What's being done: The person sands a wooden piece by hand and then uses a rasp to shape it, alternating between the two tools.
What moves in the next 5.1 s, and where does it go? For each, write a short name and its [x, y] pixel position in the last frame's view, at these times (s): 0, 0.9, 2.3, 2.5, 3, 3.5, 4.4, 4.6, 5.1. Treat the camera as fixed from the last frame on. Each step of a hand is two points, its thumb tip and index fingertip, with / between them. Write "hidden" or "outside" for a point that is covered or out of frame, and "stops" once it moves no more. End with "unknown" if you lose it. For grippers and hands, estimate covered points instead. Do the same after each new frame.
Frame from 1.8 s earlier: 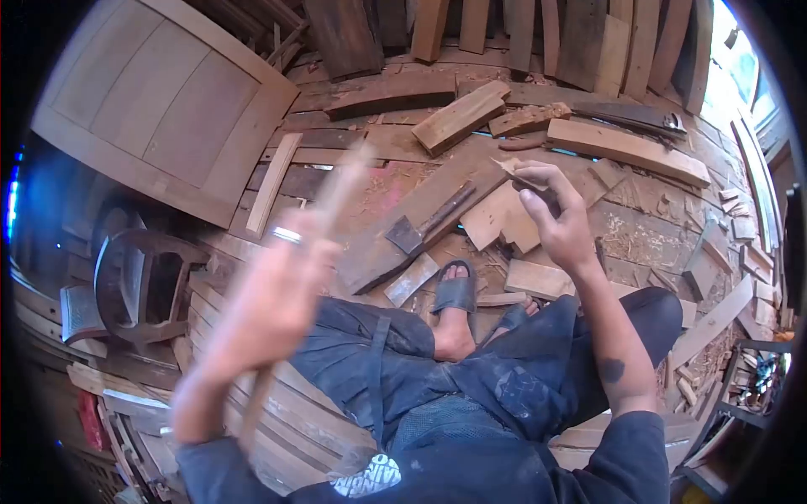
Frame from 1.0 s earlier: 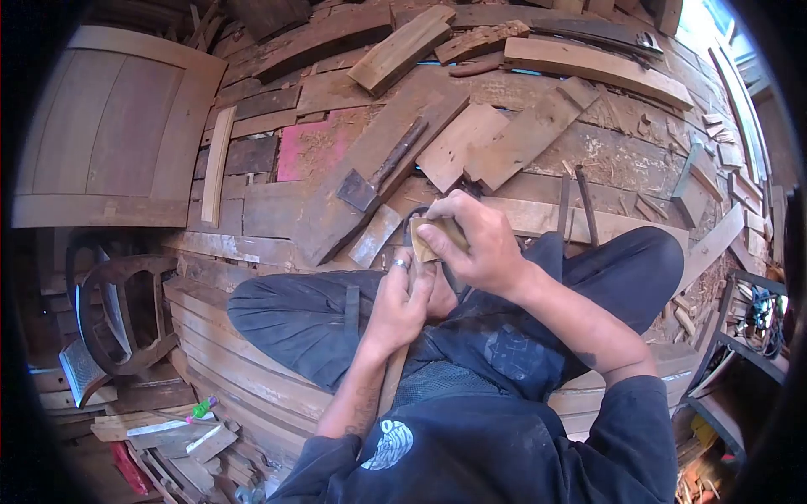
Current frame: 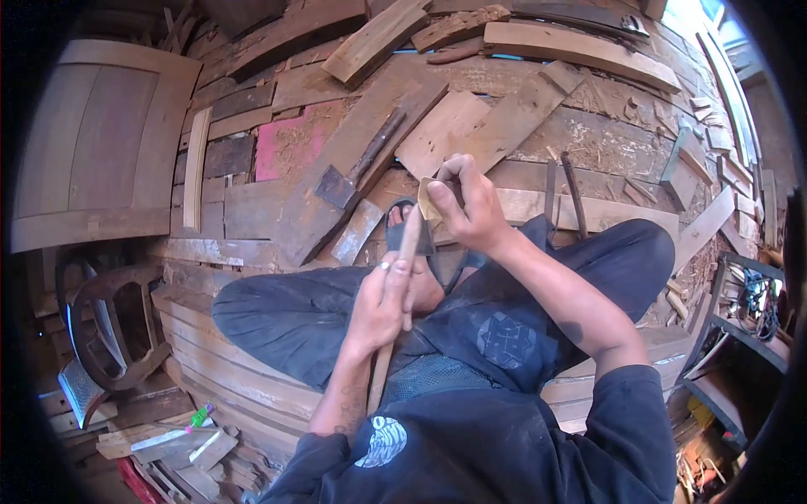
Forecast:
pointed wooden stick: [391, 321] [408, 308] [404, 333] [401, 332] [403, 334] [407, 331] [409, 337] [411, 341] [407, 352]
small folded piece of sandpaper: [430, 199] [434, 213] [439, 225] [437, 225] [441, 227] [446, 225] [447, 233] [445, 247] [441, 251]
left hand: [401, 260]/[419, 272] [413, 268]/[429, 283] [419, 271]/[436, 286] [418, 275]/[433, 287] [415, 274]/[436, 289] [421, 272]/[440, 284] [422, 281]/[444, 275] [432, 294]/[443, 288] [425, 288]/[444, 288]
right hand: [427, 187]/[443, 174] [432, 197]/[432, 170] [449, 196]/[447, 148] [446, 198]/[443, 151] [443, 200]/[437, 150] [444, 198]/[436, 141] [445, 207]/[436, 153] [445, 219]/[434, 164] [439, 222]/[427, 171]

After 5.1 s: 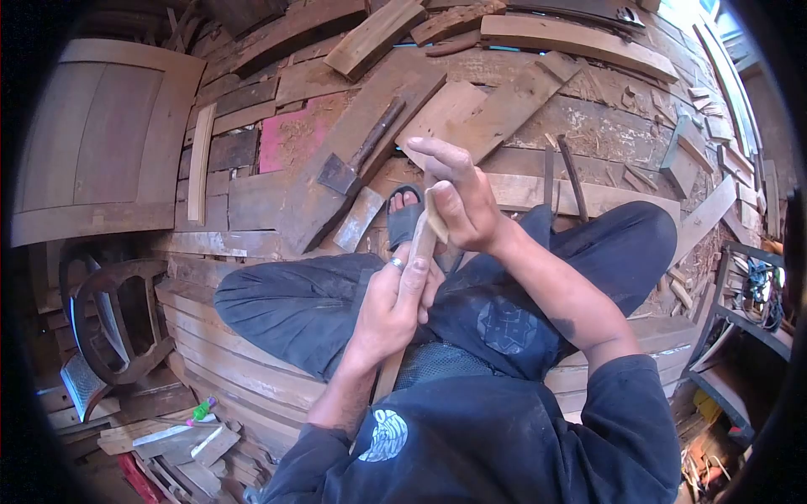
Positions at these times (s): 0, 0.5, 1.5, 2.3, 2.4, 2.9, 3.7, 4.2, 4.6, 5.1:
pointed wooden stick: [403, 321] [401, 314] [398, 312] [406, 312] [398, 306] [394, 320] [383, 306] [384, 304] [371, 292] [385, 307]
small folded piece of sandpaper: [435, 215] [433, 211] [433, 203] [432, 211] [432, 202] [426, 207] [431, 193] [421, 190] [435, 154] [420, 167]
left hand: [420, 254]/[440, 257] [414, 252]/[436, 261] [411, 246]/[436, 255] [421, 257]/[417, 214] [421, 246]/[418, 201] [418, 239]/[419, 199] [393, 242]/[408, 203] [397, 223]/[416, 201] [390, 194]/[405, 182] [408, 209]/[419, 191]
right hand: [432, 186]/[420, 139] [429, 183]/[416, 135] [432, 176]/[415, 136] [433, 179]/[423, 129] [434, 178]/[428, 133] [428, 177]/[420, 126] [434, 162]/[432, 116] [422, 166]/[424, 131] [438, 142]/[447, 133] [428, 200]/[424, 172]

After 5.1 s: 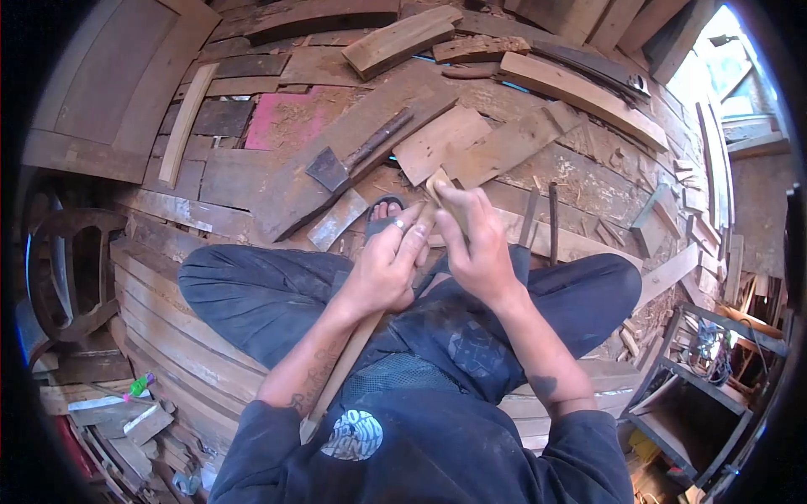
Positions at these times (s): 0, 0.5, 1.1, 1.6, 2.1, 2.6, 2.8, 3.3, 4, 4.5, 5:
pointed wooden stick: [373, 318] [382, 315] [373, 325] [367, 328] [367, 326] [361, 332] [360, 334] [356, 327] [359, 327] [363, 328] [366, 323]
small folded piece of sandpaper: [440, 188] [445, 193] [438, 216] [414, 221] [425, 200] [447, 196] [421, 226] [445, 203] [419, 220] [424, 215] [424, 211]
left hand: [417, 226]/[427, 209] [422, 227]/[438, 215] [417, 243]/[430, 223] [407, 245]/[424, 237] [408, 245]/[424, 225] [399, 250]/[414, 219] [397, 253]/[411, 220] [388, 253]/[399, 213] [390, 256]/[404, 213] [397, 254]/[411, 218] [399, 251]/[410, 214]
right hand: [440, 221]/[443, 194] [447, 211]/[449, 197] [442, 238]/[444, 224] [422, 241]/[419, 225] [430, 221]/[427, 205] [453, 222]/[454, 201] [426, 244]/[424, 225] [453, 230]/[454, 216] [428, 242]/[421, 226] [429, 234]/[424, 221] [431, 231]/[428, 218]

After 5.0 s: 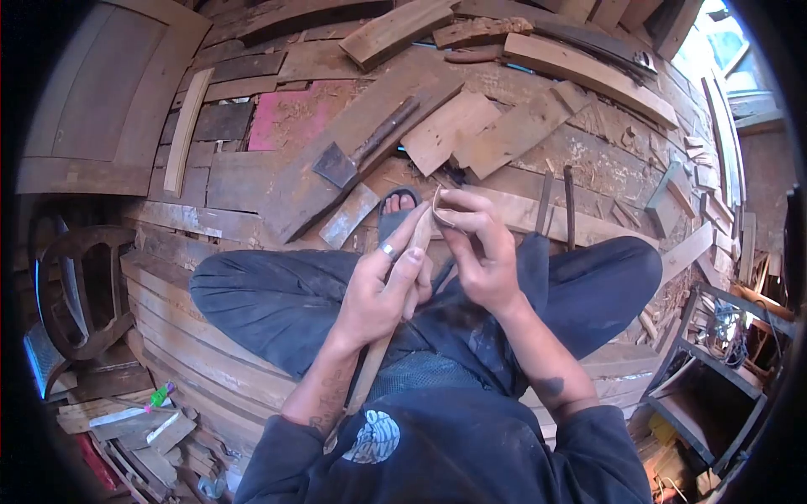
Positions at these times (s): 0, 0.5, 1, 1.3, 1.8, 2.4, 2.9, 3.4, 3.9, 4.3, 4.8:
small folded piece of sandpaper: [440, 207] [435, 199] [437, 191] [448, 201] [450, 209] [438, 206] [442, 205] [449, 206] [445, 210] [438, 224] [469, 177]
left hand: [417, 251]/[426, 210] [414, 241]/[421, 202] [414, 235]/[421, 211] [419, 238]/[425, 215] [426, 242]/[426, 226] [414, 231]/[421, 221] [417, 222]/[422, 218] [434, 239]/[422, 221] [421, 236]/[421, 223] [420, 236]/[425, 226] [404, 233]/[424, 201]
right hand: [449, 227]/[445, 214] [446, 220]/[444, 205] [448, 220]/[446, 205] [451, 225]/[452, 210] [451, 229]/[454, 213] [445, 228]/[442, 215] [443, 226]/[443, 211] [447, 222]/[446, 212] [445, 227]/[443, 218] [448, 235]/[441, 224] [481, 206]/[478, 191]

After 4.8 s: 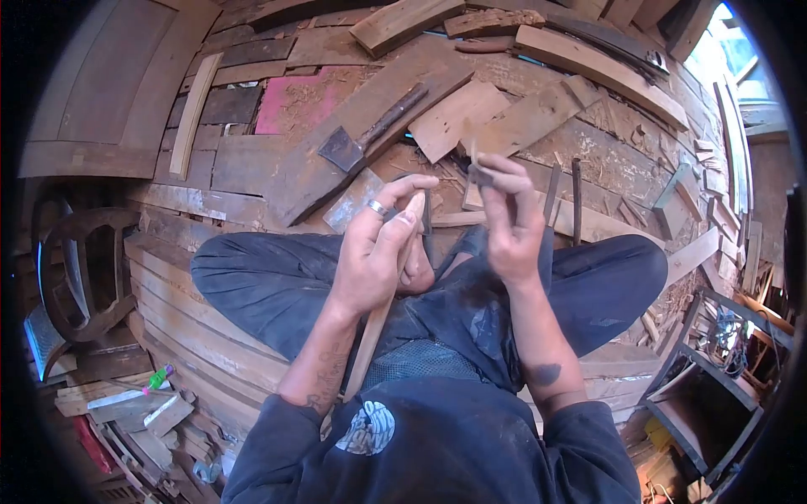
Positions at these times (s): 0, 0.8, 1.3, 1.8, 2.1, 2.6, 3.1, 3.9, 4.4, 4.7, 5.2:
pointed wooden stick: [378, 315] [382, 308] [375, 304] [372, 308] [372, 304] [377, 306] [377, 304] [373, 306] [365, 308] stops
small folded piece of sandpaper: [474, 160] [430, 193] [428, 197] [404, 191] [418, 189] [414, 174] [412, 174] [408, 183] [416, 193] [415, 201] [418, 201]
left hand: [406, 213]/[428, 182] [414, 214]/[415, 191] [387, 197]/[404, 185] [388, 200]/[402, 181] [393, 196]/[407, 180] [398, 202]/[410, 191] [394, 204]/[404, 188] [390, 204]/[401, 193] [382, 202]/[394, 184] [388, 203]/[395, 183] [383, 204]/[387, 187]
right hand: [485, 190]/[483, 175] [439, 216]/[436, 198] [442, 212]/[433, 197] [421, 211]/[411, 192] [428, 208]/[417, 191] [436, 199]/[423, 181] [436, 196]/[424, 175] [419, 202]/[409, 185] [436, 201]/[426, 192] [418, 214]/[415, 187] [422, 216]/[414, 190]

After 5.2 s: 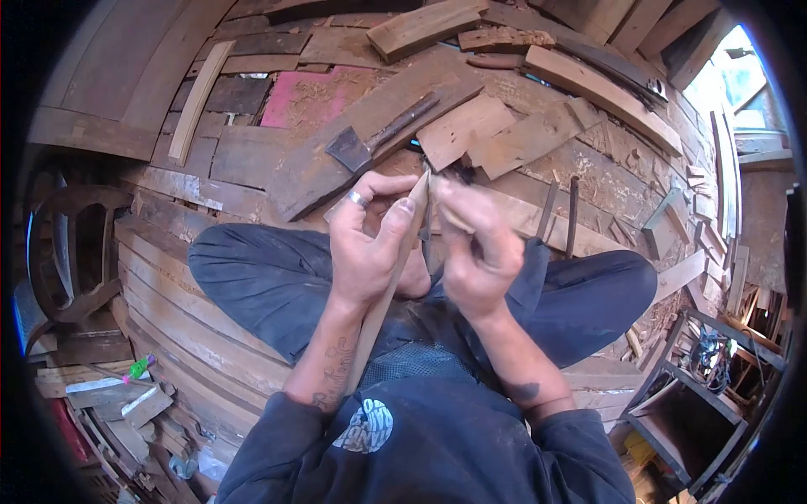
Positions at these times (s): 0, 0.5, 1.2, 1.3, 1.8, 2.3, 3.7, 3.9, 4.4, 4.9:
pointed wooden stick: [378, 302] [375, 302] [369, 308] [365, 306] [362, 303] [362, 305] [364, 306] stops
small folded piece of sandpaper: [444, 202] [433, 206] [412, 216] [401, 209] [396, 216] [397, 207] [398, 221] [400, 214] [402, 220] [409, 224]
left hand: [408, 202]/[412, 187] [411, 204]/[404, 192] [392, 204]/[404, 201] [384, 201]/[398, 196] [375, 206]/[397, 194] [355, 196]/[395, 195] [350, 193]/[393, 192] [354, 193]/[397, 193] [355, 195]/[397, 194] [381, 207]/[400, 200]
right hand: [443, 216]/[443, 191] [432, 213]/[432, 191] [418, 236]/[412, 209] [409, 229]/[403, 201] [411, 233]/[397, 207] [416, 227]/[404, 198] [412, 245]/[397, 215] [416, 238]/[403, 209] [419, 237]/[405, 206] [424, 243]/[410, 215]

